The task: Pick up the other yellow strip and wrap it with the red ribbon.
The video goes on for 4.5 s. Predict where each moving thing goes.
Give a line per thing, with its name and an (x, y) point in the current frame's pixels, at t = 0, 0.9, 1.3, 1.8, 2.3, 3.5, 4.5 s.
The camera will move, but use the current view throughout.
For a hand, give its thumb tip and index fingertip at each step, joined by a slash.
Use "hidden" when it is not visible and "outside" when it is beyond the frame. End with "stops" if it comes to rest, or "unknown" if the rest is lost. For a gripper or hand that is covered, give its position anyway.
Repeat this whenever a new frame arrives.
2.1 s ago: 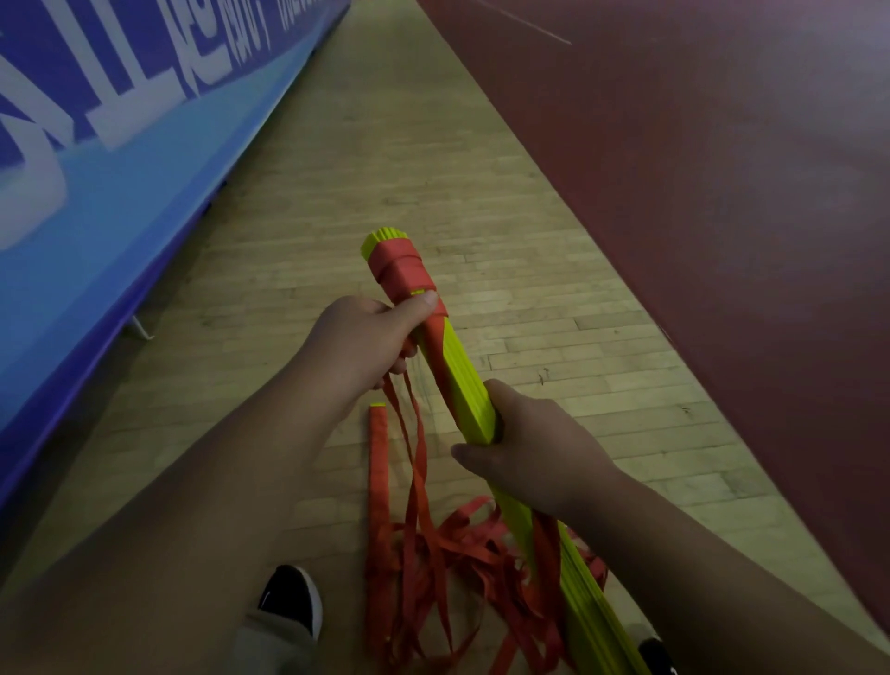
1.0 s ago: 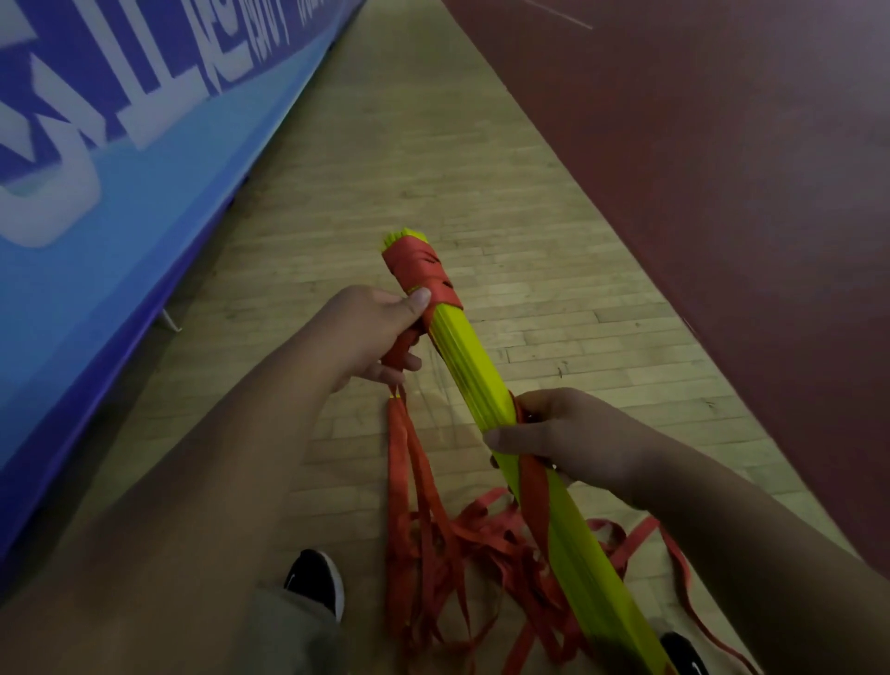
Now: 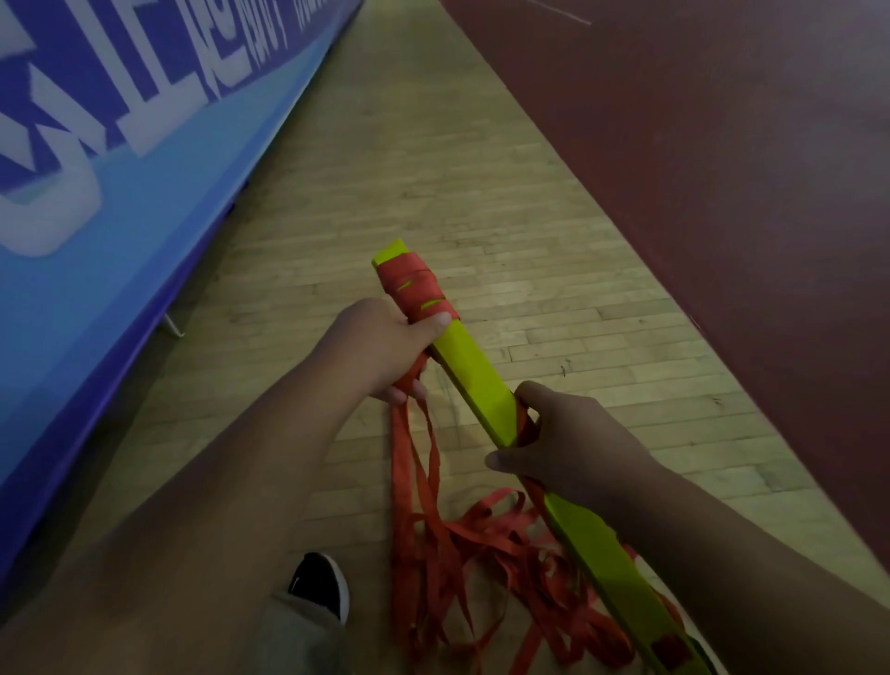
bundle of yellow strips: (501, 418) (495, 407) (495, 404) (496, 403) (499, 398) (487, 401) (496, 372)
long red ribbon: (431, 504) (441, 498) (445, 494) (425, 503) (425, 507) (444, 496) (462, 486)
left hand: (443, 314)/(424, 352) (450, 284)/(440, 323) (429, 274)/(437, 303) (421, 294)/(424, 317) (427, 308)/(414, 319) (419, 287)/(425, 316) (445, 253)/(449, 285)
right hand: (487, 458)/(514, 423) (483, 445)/(510, 449) (495, 427)/(486, 431) (487, 434)/(498, 430) (481, 431)/(514, 403) (476, 408)/(471, 424) (504, 413)/(465, 431)

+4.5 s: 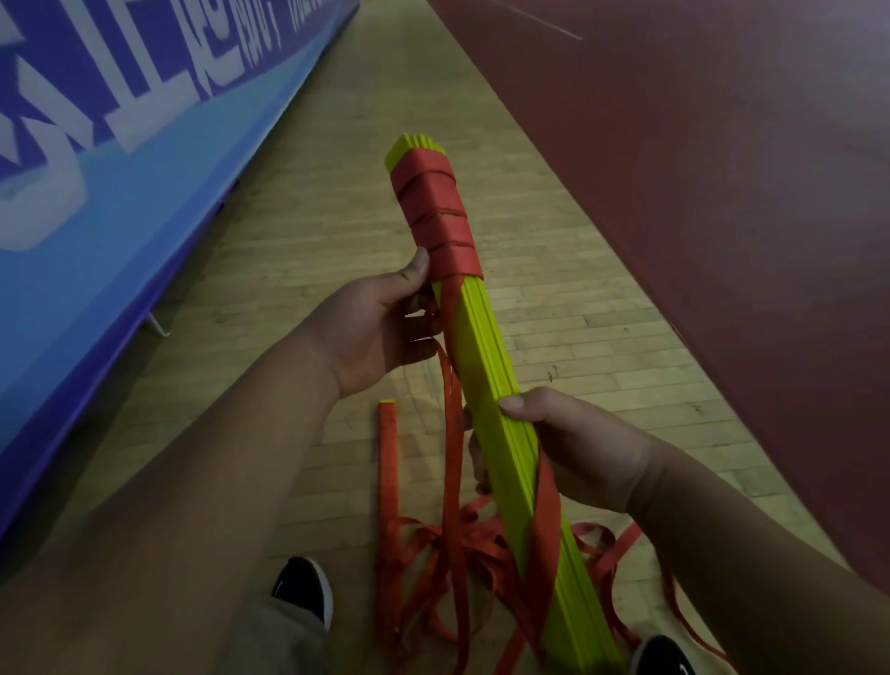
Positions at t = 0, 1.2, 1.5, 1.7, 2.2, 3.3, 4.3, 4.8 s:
bundle of yellow strips: (487, 376) (497, 400) (498, 401) (501, 409) (496, 425) (491, 388) (478, 379) (479, 389)
long red ribbon: (452, 487) (439, 500) (441, 502) (441, 509) (440, 506) (442, 497) (434, 495) (423, 503)
left hand: (439, 258)/(442, 290) (432, 313)/(446, 321) (439, 320)/(446, 331) (437, 335)/(443, 343) (460, 342)/(443, 371) (437, 294)/(442, 315) (438, 294)/(435, 318) (431, 298)/(427, 327)
right hand: (495, 415)/(456, 432) (479, 413)/(488, 422) (479, 415)/(495, 425) (481, 424)/(506, 433) (469, 446)/(513, 441) (476, 408)/(490, 413) (485, 422)/(503, 429) (477, 423)/(498, 424)

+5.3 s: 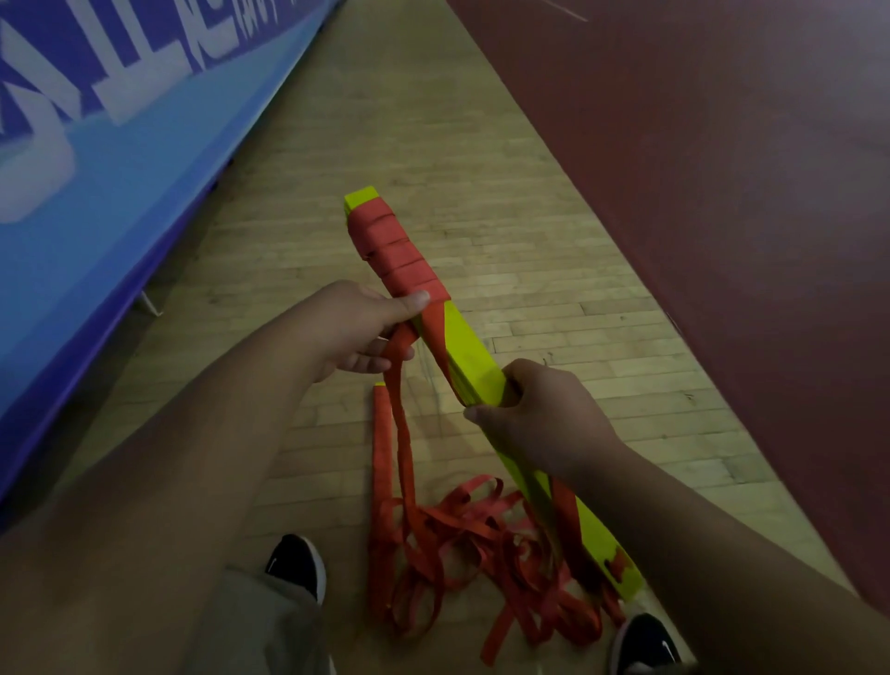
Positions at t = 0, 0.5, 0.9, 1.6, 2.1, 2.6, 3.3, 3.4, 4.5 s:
bundle of yellow strips: (480, 379) (483, 389) (486, 391) (485, 401) (481, 404) (473, 378) (484, 354) (484, 355) (476, 322)
long red ribbon: (409, 487) (427, 491) (433, 492) (432, 495) (431, 498) (425, 494) (412, 492) (415, 491) (431, 481)
left hand: (429, 298)/(417, 325) (429, 304)/(424, 345) (442, 336)/(432, 359) (442, 332)/(437, 353) (452, 300)/(441, 329) (422, 280)/(435, 311) (427, 291)/(435, 329) (427, 296)/(437, 329) (440, 251)/(449, 294)
right hand: (467, 406)/(500, 400) (466, 424)/(508, 402) (471, 423)/(512, 401) (464, 429)/(501, 410) (457, 425)/(470, 374) (478, 389)/(465, 398) (476, 394)/(493, 384) (476, 398)/(498, 387) (483, 370)/(482, 378)

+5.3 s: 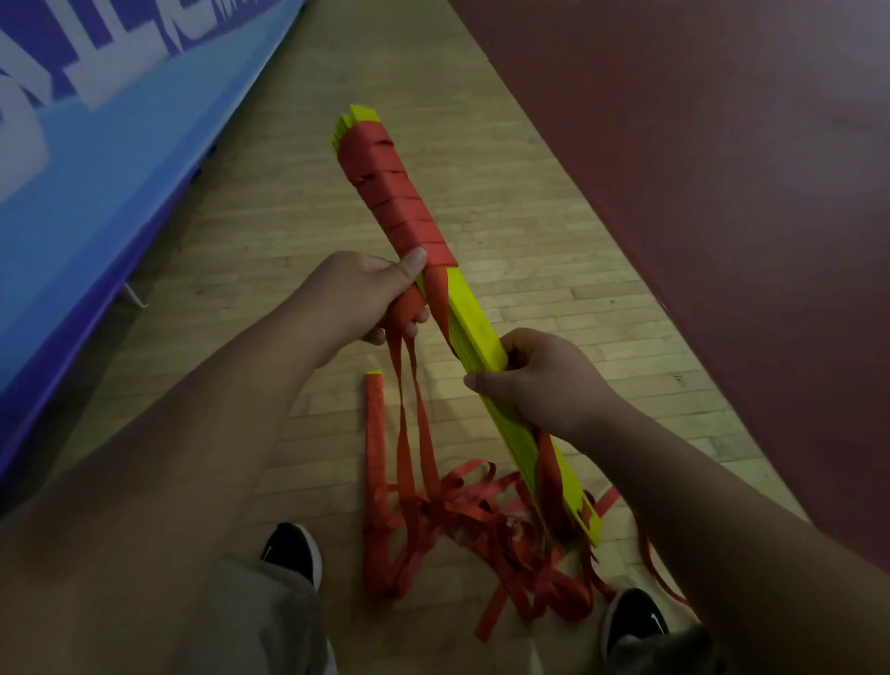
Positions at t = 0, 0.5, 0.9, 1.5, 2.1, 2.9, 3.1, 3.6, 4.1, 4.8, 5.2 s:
bundle of yellow strips: (466, 317) (472, 320) (476, 332) (475, 339) (452, 319) (450, 318) (448, 317) (456, 321) (464, 336) (463, 325) (454, 339)
long red ribbon: (428, 466) (438, 468) (435, 467) (443, 467) (411, 452) (408, 470) (400, 470) (394, 464) (437, 461) (426, 458) (427, 461)
left hand: (422, 250)/(424, 301) (425, 264)/(427, 302) (435, 279)/(434, 309) (454, 276)/(451, 304) (416, 239)/(433, 273) (410, 236)/(427, 270) (401, 236)/(420, 271) (411, 262)/(419, 309) (423, 291)/(415, 314) (392, 287)/(410, 292) (407, 312)/(412, 320)
right hand: (465, 377)/(491, 368) (473, 379)/(504, 360) (467, 385)/(504, 361) (454, 404)/(467, 372) (463, 361)/(434, 357) (466, 380)/(443, 380) (465, 377)/(446, 370) (472, 378)/(468, 371) (476, 374)/(468, 371) (482, 372)/(462, 368) (463, 388)/(464, 381)

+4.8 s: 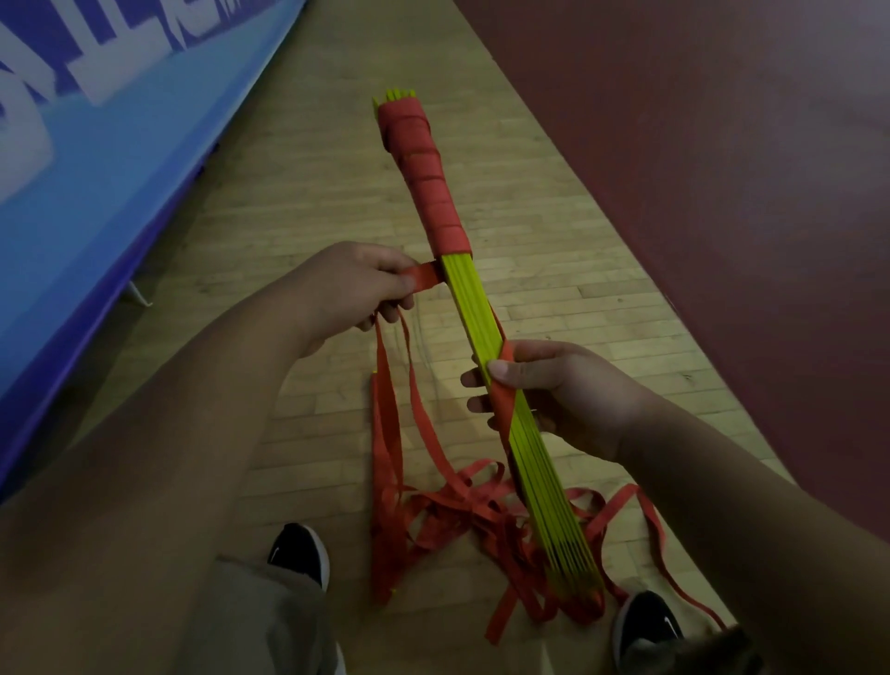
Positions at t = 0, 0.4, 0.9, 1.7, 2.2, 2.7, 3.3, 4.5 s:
bundle of yellow strips: (478, 323) (468, 337) (469, 327) (450, 329) (459, 319) (461, 296) (468, 297) (470, 358)
long red ribbon: (439, 459) (441, 463) (453, 466) (459, 466) (419, 465) (436, 464) (427, 461) (430, 458)
left hand: (405, 285)/(423, 289) (420, 309)/(425, 318) (435, 330)/(435, 324) (451, 280)/(438, 302) (438, 268)/(447, 286) (442, 275)/(447, 283) (440, 278)/(441, 310) (443, 309)/(441, 320)
right hand: (498, 372)/(477, 367) (478, 388)/(479, 381) (472, 391)/(496, 364) (454, 393)/(489, 364) (477, 377)/(474, 396) (482, 385)/(479, 381) (475, 375)/(505, 378) (460, 399)/(460, 358)

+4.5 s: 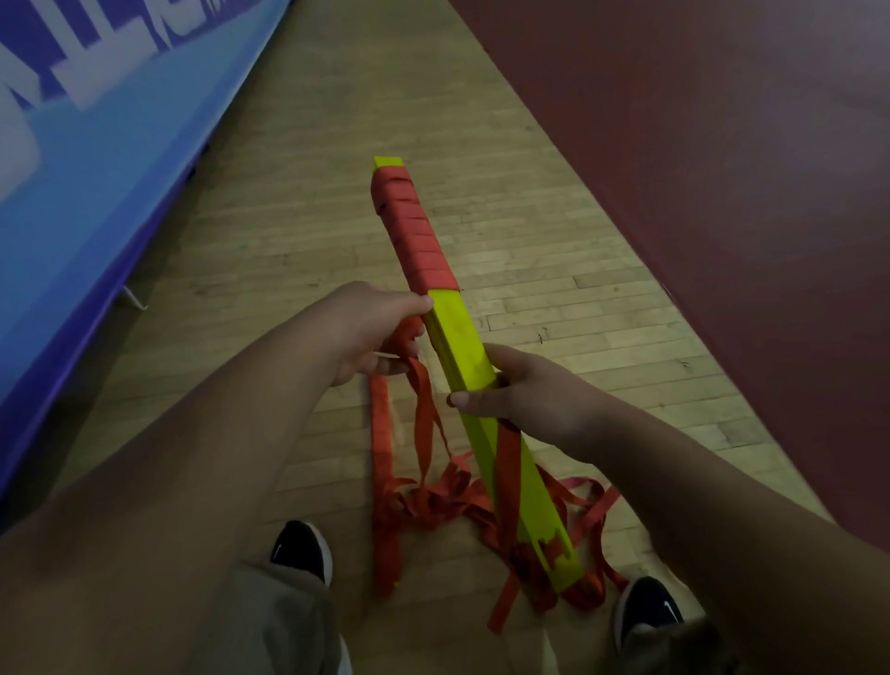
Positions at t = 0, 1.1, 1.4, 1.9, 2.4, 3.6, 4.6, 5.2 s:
bundle of yellow strips: (462, 351) (450, 323) (453, 295) (460, 298) (460, 296) (460, 311) (464, 323) (459, 310)
long red ribbon: (424, 452) (415, 451) (427, 441) (418, 447) (432, 448) (433, 452) (431, 451) (439, 436)
left hand: (433, 303)/(431, 314) (439, 266)/(425, 302) (443, 260)/(451, 286) (441, 269)/(436, 303) (441, 288)/(435, 312) (438, 335)/(442, 335) (454, 289)/(439, 325) (444, 262)/(449, 290)
right hand: (452, 392)/(451, 351) (460, 363)/(467, 344) (476, 356)/(465, 364) (475, 361)/(484, 359) (473, 365)/(494, 357) (468, 376)/(502, 362) (444, 394)/(489, 362) (479, 363)/(445, 384)

